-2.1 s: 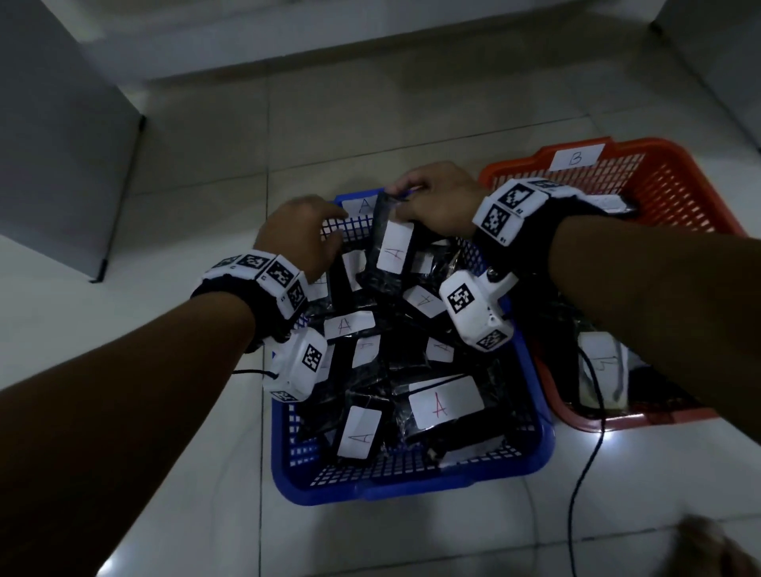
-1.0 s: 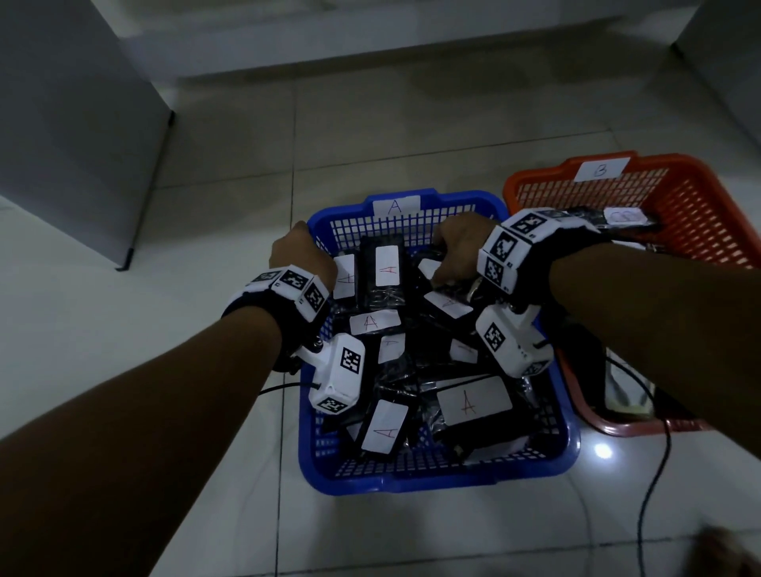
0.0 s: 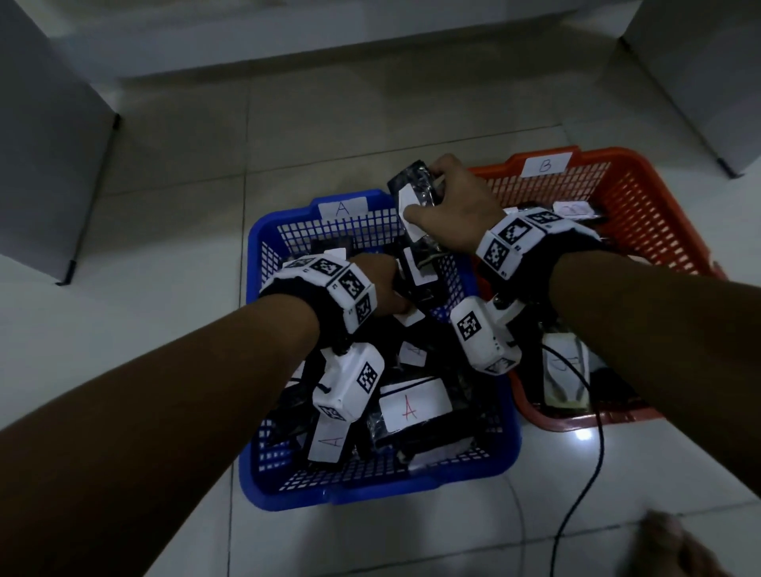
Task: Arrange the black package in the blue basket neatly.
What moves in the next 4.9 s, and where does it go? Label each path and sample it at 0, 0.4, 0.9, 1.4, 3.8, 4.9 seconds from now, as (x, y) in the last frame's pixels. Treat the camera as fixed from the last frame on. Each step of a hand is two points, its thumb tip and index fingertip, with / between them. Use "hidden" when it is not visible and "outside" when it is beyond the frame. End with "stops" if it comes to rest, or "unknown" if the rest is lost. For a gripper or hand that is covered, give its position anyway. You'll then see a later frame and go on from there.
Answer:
shiny black package with white A label: (413, 208) (383, 244) (366, 256) (364, 271) hidden (357, 282)
black package with white A label: (354, 327) (380, 328) (353, 335) (342, 333) (403, 264) (384, 278)
left hand: (415, 303)/(398, 291) (372, 316)/(369, 308) (337, 331)/(340, 319) (331, 330)/(333, 317) (391, 319)/(368, 287) (400, 355)/(365, 352)
right hand: (407, 204)/(423, 179) (387, 239)/(386, 200) (380, 249)/(379, 217) (378, 251)/(368, 225) (415, 239)/(411, 229) unknown

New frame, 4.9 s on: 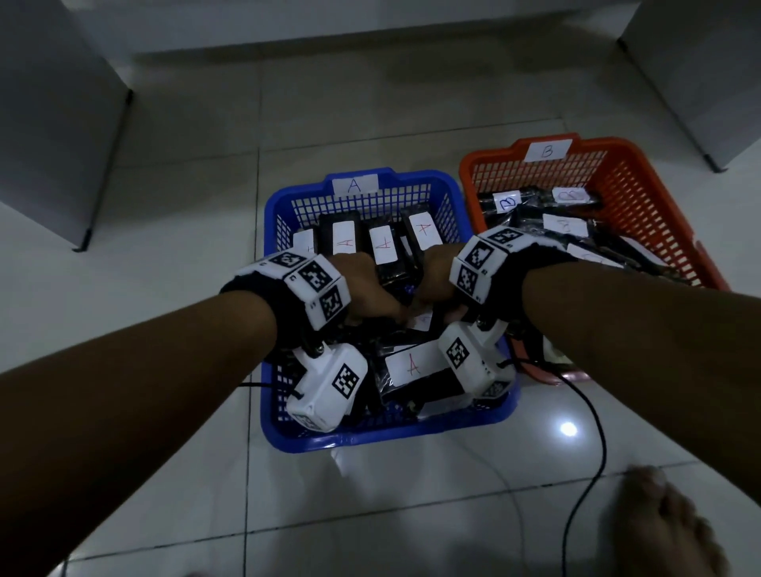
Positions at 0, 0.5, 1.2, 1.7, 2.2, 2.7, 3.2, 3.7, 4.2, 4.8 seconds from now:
black package with white A label: hidden hidden (359, 294) (358, 289) (375, 278) (416, 266) hidden hidden hidden hidden
black package with white A label: hidden hidden hidden hidden hidden hidden hidden (337, 293) (342, 289) (340, 242)
black package with white A label: hidden hidden hidden hidden hidden hidden hidden (351, 319) (361, 312) (395, 241)
left hand: (412, 316)/(380, 313) (401, 315)/(393, 314) (336, 302)/(357, 282) (336, 300)/(353, 280) (352, 291)/(367, 270) (395, 320)/(347, 297) (382, 324)/(347, 306) (323, 288)/(317, 277) (340, 308)/(328, 287) (333, 253)/(330, 238)

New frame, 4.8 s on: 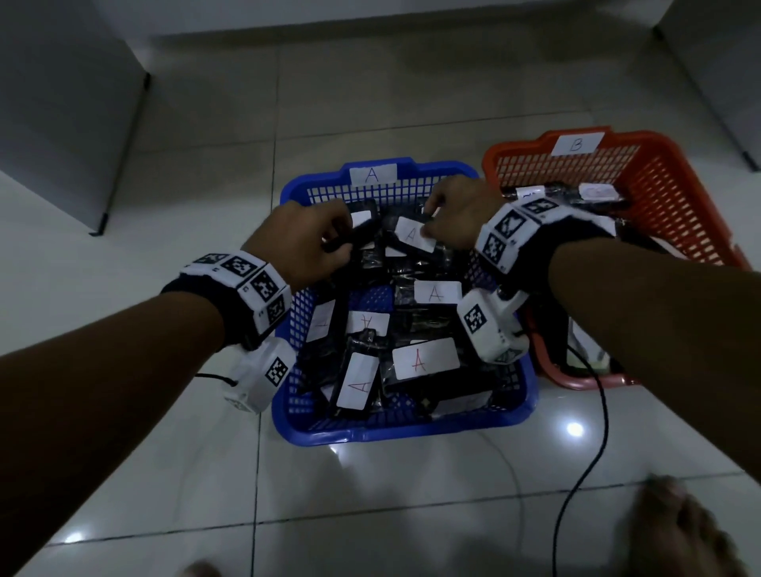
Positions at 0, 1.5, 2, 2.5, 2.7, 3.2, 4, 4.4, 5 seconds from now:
black package with white A label: (414, 234) (383, 251) (402, 211) (403, 214) (403, 214) (403, 214) (400, 206) (396, 210) hidden
black package with white A label: hidden hidden (330, 242) (356, 256) (356, 255) (334, 248) (338, 241) stops
black package with white A label: hidden hidden hidden hidden hidden (332, 280) (332, 280) (332, 280) (342, 310)
right hand: (425, 230)/(427, 222) (388, 240)/(400, 249) (408, 206)/(424, 214) (381, 265)/(388, 274) (326, 303)/(356, 313) (323, 285)/(339, 294) (359, 283)/(355, 247) (373, 253)/(377, 247) (359, 319)/(362, 310)

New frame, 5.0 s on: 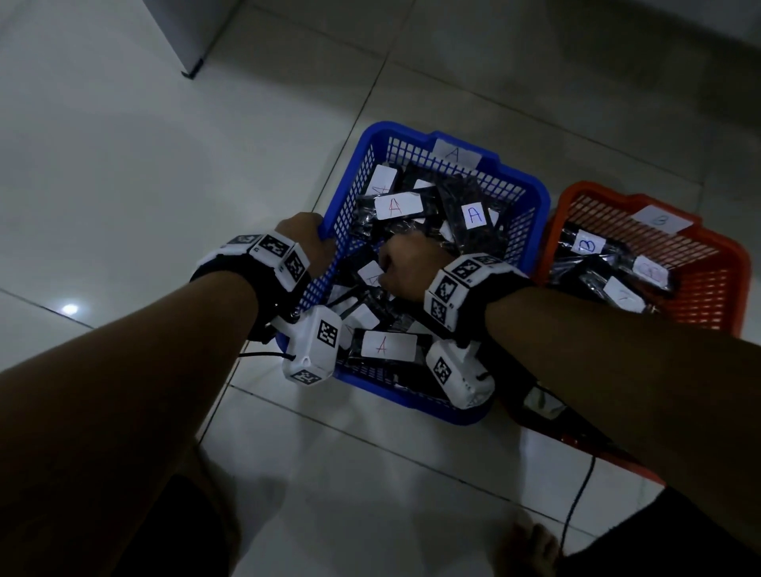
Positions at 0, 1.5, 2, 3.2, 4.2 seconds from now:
right hand: (380, 276)/(385, 269) (381, 284)/(384, 263) (400, 269)/(393, 258) (414, 286)/(405, 264) (397, 224)/(397, 192)

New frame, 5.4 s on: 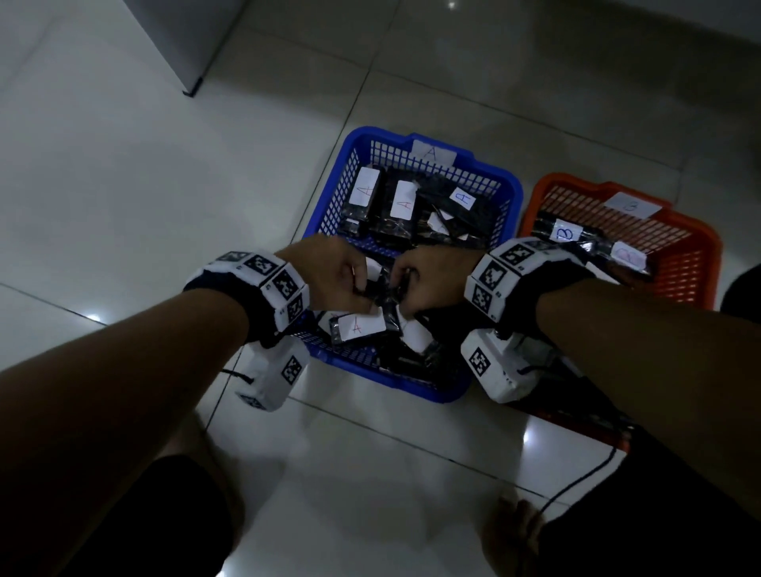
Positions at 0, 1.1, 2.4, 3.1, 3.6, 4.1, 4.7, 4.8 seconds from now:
black package with white A label: (360, 325) (360, 325) (438, 213) (449, 221) (449, 221) (449, 221) hidden hidden
black package with white A label: (370, 270) (372, 260) (376, 219) (371, 211) (371, 211) (385, 207) (361, 202) (361, 202)
black package with white A label: hidden hidden hidden hidden hidden hidden (407, 275) (409, 224)
left hand: (380, 312)/(359, 295) (365, 256)/(377, 243) (379, 218)/(377, 204) (388, 313)/(395, 300) (384, 312)/(396, 282) (410, 225)/(397, 217) (349, 228)/(336, 195) (331, 229)/(314, 191)
right hand: (394, 314)/(392, 291) (442, 261)/(429, 247) (447, 209)/(447, 191) (424, 309)/(421, 304) (447, 213)/(452, 205) (453, 221)/(450, 216) (412, 290)/(414, 276) (415, 244)/(418, 229)

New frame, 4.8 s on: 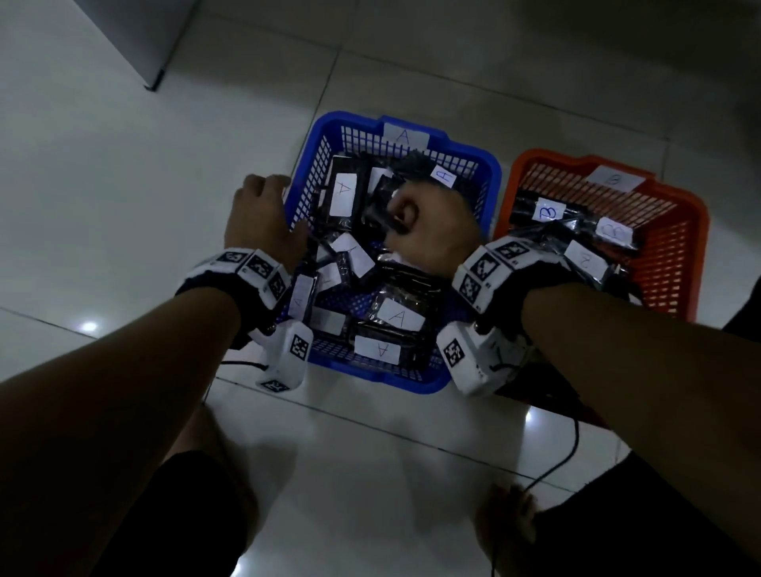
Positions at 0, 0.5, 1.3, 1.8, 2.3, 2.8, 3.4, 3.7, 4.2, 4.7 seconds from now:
black package with white A label: (384, 212) (383, 222) (395, 206) (418, 194) (424, 204) (424, 204) (424, 204) (424, 204) (404, 192) (421, 206)
black package with white A label: (329, 276) (329, 276) (335, 289) (339, 296) (358, 233) (345, 220) stops
black package with white A label: (377, 350) (377, 350) (377, 350) (377, 350) (392, 348) (388, 328) (393, 325) (396, 323) stops
left hand: (303, 221)/(283, 183) (288, 238)/(279, 221) (344, 304)/(348, 262) (335, 313)/(357, 271) (373, 261)/(362, 217) (330, 233)/(303, 176) (287, 257)/(285, 253) (288, 250)/(283, 239) (347, 296)/(336, 302) (335, 307)/(326, 291)
right hand: (389, 232)/(391, 216) (374, 232)/(380, 227) (370, 242)/(376, 233) (413, 192)/(411, 182) (387, 356)/(395, 329) (395, 323)/(396, 310) (308, 301)/(303, 298) (313, 320)/(308, 302) (396, 191)/(399, 181) (459, 163)/(454, 183)

